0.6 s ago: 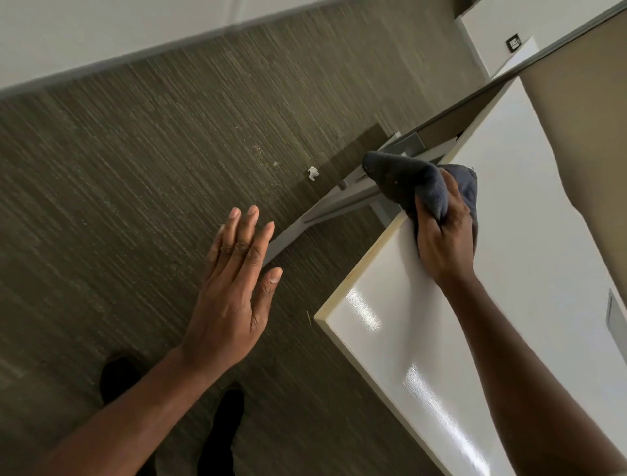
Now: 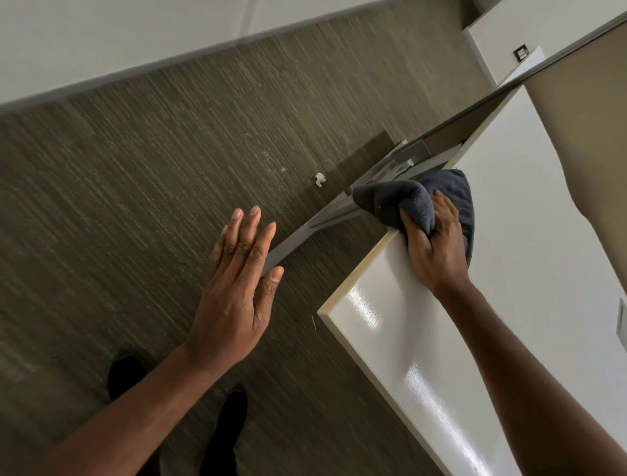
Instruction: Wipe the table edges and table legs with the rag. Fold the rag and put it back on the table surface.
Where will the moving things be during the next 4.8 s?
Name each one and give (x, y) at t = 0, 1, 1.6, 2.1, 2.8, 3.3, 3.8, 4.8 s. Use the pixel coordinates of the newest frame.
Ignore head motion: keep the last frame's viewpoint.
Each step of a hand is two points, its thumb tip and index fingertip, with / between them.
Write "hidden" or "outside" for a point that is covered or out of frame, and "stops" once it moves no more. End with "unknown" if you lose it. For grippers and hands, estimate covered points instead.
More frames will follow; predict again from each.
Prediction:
dark blue-gray rag: (419, 202) (346, 289) (307, 325) (359, 247) (510, 217) (625, 198) outside (607, 220)
left hand: (279, 263)/(266, 221) (261, 266)/(245, 219) (238, 280)/(227, 229) (206, 240)/(201, 185) (521, 229)/(477, 192) outside outside outside/(626, 149)
right hand: (410, 209)/(402, 195) (342, 293)/(316, 284) (336, 311)/(310, 312) (419, 213)/(391, 194) (504, 222)/(483, 200) (546, 255)/(603, 181) outside outside/(622, 235)

